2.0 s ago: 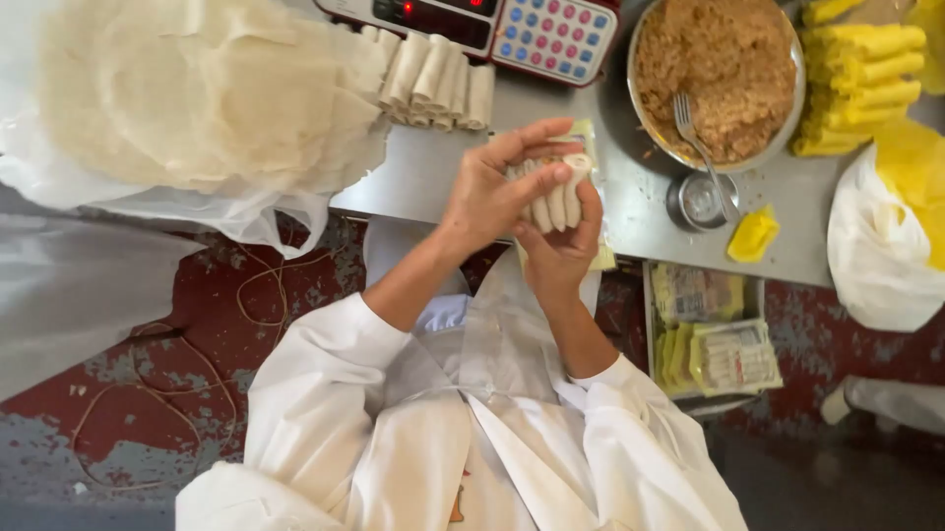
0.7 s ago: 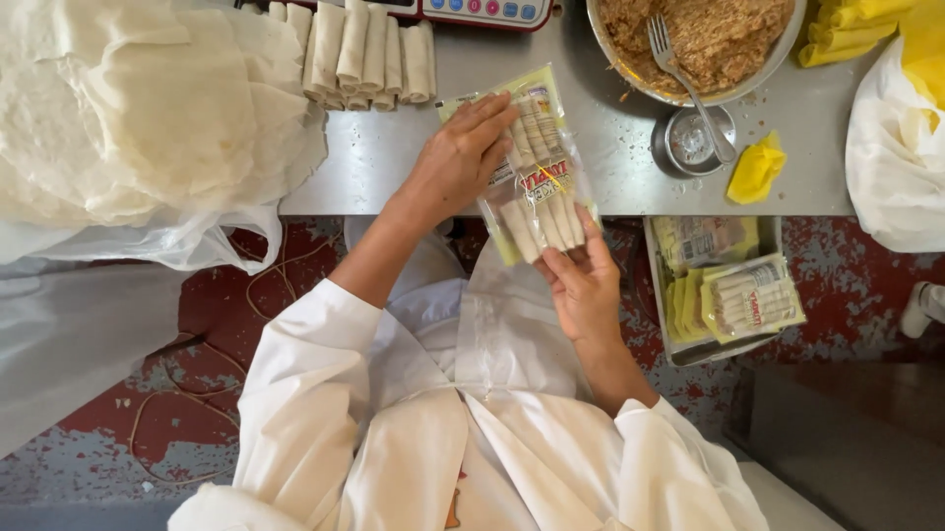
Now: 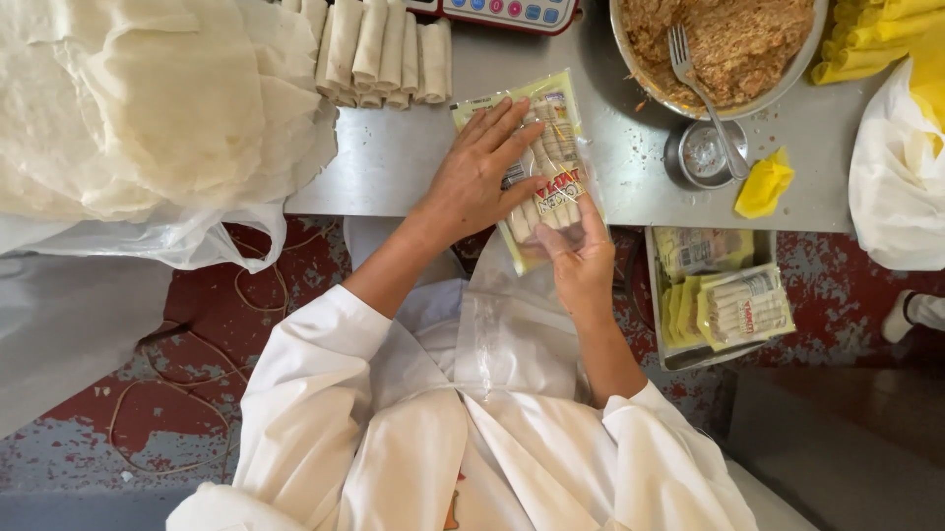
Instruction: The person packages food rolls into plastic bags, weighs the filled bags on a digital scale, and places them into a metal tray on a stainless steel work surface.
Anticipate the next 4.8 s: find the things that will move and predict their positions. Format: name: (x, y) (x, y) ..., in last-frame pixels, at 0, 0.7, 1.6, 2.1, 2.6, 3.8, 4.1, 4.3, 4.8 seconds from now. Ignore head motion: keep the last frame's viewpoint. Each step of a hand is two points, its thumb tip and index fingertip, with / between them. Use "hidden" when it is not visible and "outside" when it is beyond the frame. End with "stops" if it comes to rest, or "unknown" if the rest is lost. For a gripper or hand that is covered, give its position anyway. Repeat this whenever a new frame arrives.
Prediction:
single white roll: hidden hidden hidden hidden hidden (331, 45) (331, 45) (334, 31) (442, 102)
left hand: (544, 180)/(543, 125) (522, 162)/(521, 103) (445, 159)/(457, 130) (443, 169)/(435, 137) (409, 153)/(427, 108) (491, 188)/(491, 186) (366, 45)/(324, 5) (369, 42)/(326, 3) (445, 108)/(438, 84)
right hand: (537, 228)/(573, 186) (583, 304)/(582, 276) (631, 285)/(625, 271) (642, 251)/(660, 226) (610, 261)/(612, 249) (526, 321)/(516, 310) (532, 304)/(522, 290) (525, 312)/(515, 296) (568, 231)/(556, 210)

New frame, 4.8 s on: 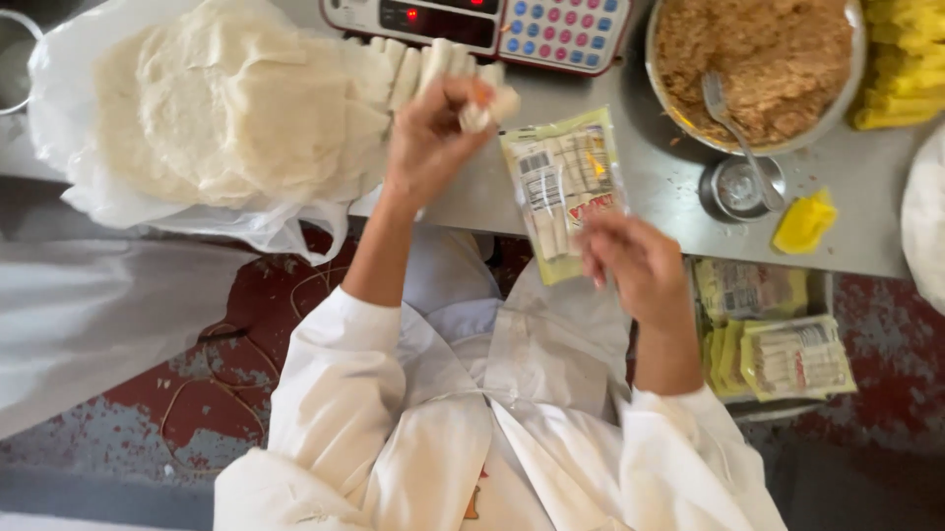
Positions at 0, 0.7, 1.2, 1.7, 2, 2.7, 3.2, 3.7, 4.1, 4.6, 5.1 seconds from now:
single white roll: (489, 111) (711, 207) (671, 287) (651, 265) (641, 239) (634, 219) hidden hidden hidden hidden hidden
left hand: (493, 125)/(488, 103) (584, 246)/(590, 187) (606, 246)/(628, 201) (628, 278)/(643, 267) (610, 218)/(618, 189) (577, 170)/(584, 133) (578, 167)/(583, 130) (507, 157)/(501, 121) (471, 164)/(465, 133) stops
right hand: (596, 240)/(586, 222) (717, 224)/(726, 215) (679, 302)/(686, 292) (639, 248)/(646, 250) (626, 230)/(651, 208) (624, 231)/(648, 203) (598, 243)/(634, 201) (578, 273)/(620, 211) (580, 257)/(611, 209) (612, 239)/(632, 210) (613, 243)/(606, 232)

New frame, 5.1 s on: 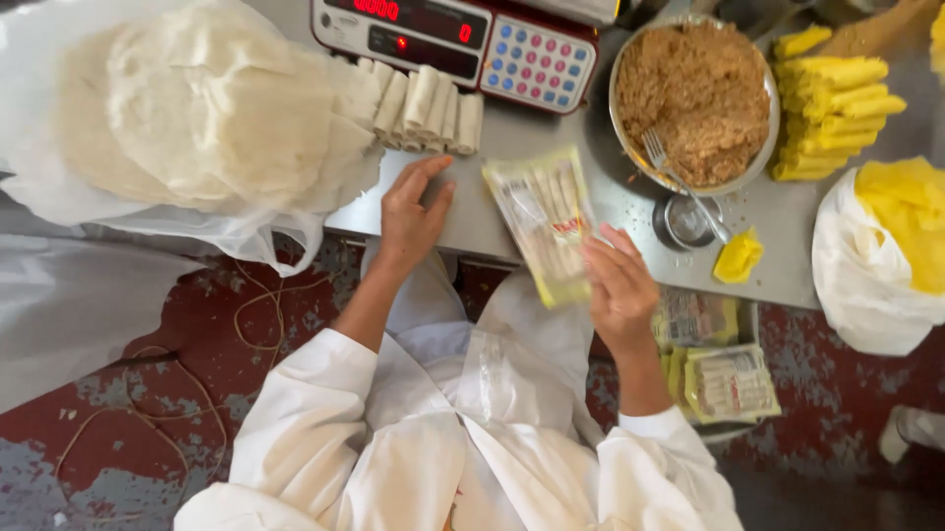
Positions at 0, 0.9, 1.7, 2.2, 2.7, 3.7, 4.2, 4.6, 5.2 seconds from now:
yellow-edged lumpia bag filled with rolls: (546, 224) outside (775, 413) (740, 387) (757, 402) (715, 342) (721, 345) (664, 347) (670, 332)
bunch of white rolls: (557, 254) outside hidden hidden hidden hidden hidden hidden hidden
stack of filled lumpia bags: (725, 385) (725, 385) (725, 385) (725, 385) (725, 385) (733, 343) (740, 345) (684, 345) (684, 333)
stack of empty lumpia bags: (697, 317) (697, 317) (697, 317) (697, 317) (697, 317) hidden hidden (694, 322) (801, 404)
left hand: (449, 182)/(447, 159) (482, 211)/(466, 210) (482, 201)/(478, 194) (485, 204)/(488, 191) (742, 365)/(740, 341) (739, 332)/(722, 329) (746, 345)/(729, 335) (683, 342)/(671, 341) (683, 318)/(671, 323)
right hand: (586, 261)/(579, 250) (561, 7)/outside (837, 389)/(801, 382) (722, 397)/(730, 388) (779, 408)/(781, 432) (739, 402)/(729, 420) (753, 403)/(755, 415) (717, 328)/(760, 337) (809, 422)/(830, 438)

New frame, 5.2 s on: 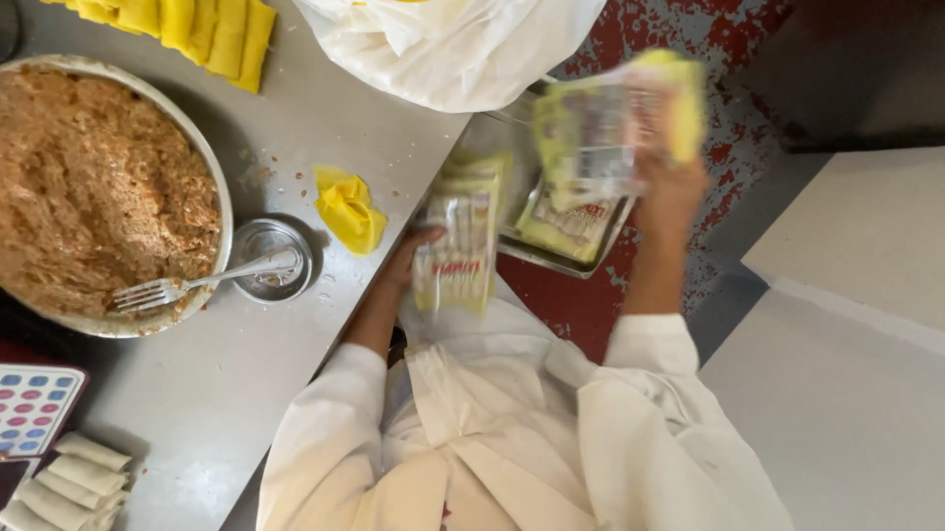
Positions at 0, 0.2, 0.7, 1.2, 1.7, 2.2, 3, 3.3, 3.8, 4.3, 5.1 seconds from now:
yellow-edged lumpia bag filled with rolls: (456, 243) (494, 185) (525, 170) (518, 173) (506, 164) (523, 153) (514, 180) hidden hidden hidden hidden
stack of filled lumpia bags: (459, 236) (497, 180) (520, 174) (517, 176) (505, 167) (521, 161) (519, 178) (528, 172) stops
stack of empty lumpia bags: (617, 130) (726, 198) (622, 216) (612, 190) (596, 192) (616, 183) (622, 189) (663, 191) (395, 413) outside outside
left hand: (444, 226)/(451, 229) (496, 163)/(492, 149) (527, 153)/(502, 111) (502, 230)/(515, 160) (528, 164)/(491, 121) (555, 178)/(519, 130) (531, 205)/(501, 142) (514, 240)/(475, 172) (343, 481)/(341, 451) outside outside
right hand: (633, 151)/(666, 136) (728, 221)/(756, 190) (629, 216)/(652, 186) (621, 224)/(642, 213) (606, 218)/(624, 207) (618, 213)/(635, 203) (623, 225)/(636, 216) (671, 222)/(700, 206) (428, 500)/(366, 385) (206, 484)/(178, 454) (201, 482)/(190, 477)

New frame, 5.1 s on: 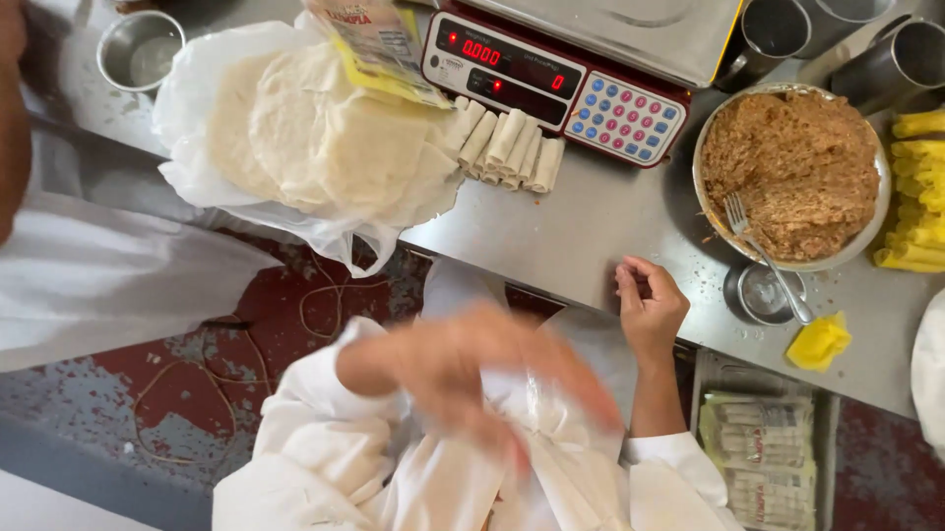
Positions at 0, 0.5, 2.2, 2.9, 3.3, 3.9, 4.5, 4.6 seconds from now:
single empty lumpia bag: hidden hidden (444, 82) (615, 249) (623, 257) (648, 271) (670, 233) (667, 228)
left hand: (519, 472)/(596, 417) (601, 519)/(718, 452) (488, 99)/(494, 110) (648, 312)/(648, 288) (637, 335)/(637, 317) (643, 333)/(650, 318) (665, 344)/(674, 342) (667, 344)/(675, 343)
right hand: (624, 270)/(626, 260) (624, 276)/(624, 267) (651, 269)/(649, 259) (591, 349)/(621, 291) (653, 318)/(653, 315) (643, 336)/(643, 350) (662, 317)/(644, 307) (661, 313)/(645, 303)

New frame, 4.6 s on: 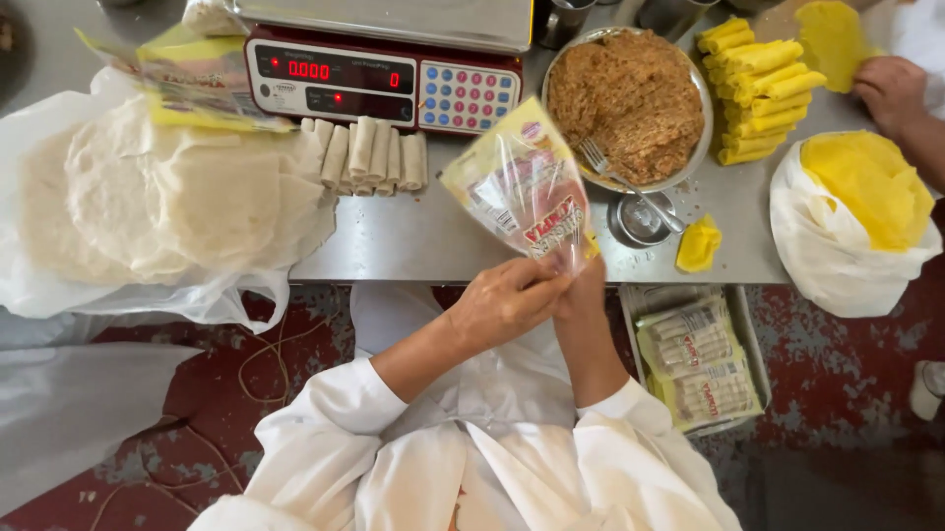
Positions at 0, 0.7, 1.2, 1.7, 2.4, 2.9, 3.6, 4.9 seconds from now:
single empty lumpia bag: (524, 189) (530, 256) (472, 233) stops
handful of white rolls: (369, 148) (369, 148) (362, 156) (342, 172) (359, 160) (335, 200) (370, 209) (357, 214)
left hand: (561, 293)/(568, 289) (500, 205)/(486, 198) (367, 153)/(350, 126) (348, 167)/(340, 142) (380, 173)/(362, 143) (332, 157)/(329, 135) (364, 172)/(365, 149) (355, 179)/(349, 157)
right hand: (558, 265)/(542, 262) (564, 262)/(557, 244) (571, 230)/(575, 223) (404, 148)/(397, 136) (386, 178)/(390, 156) (357, 232)/(351, 205) (393, 212)/(393, 205) (381, 223)/(380, 199)

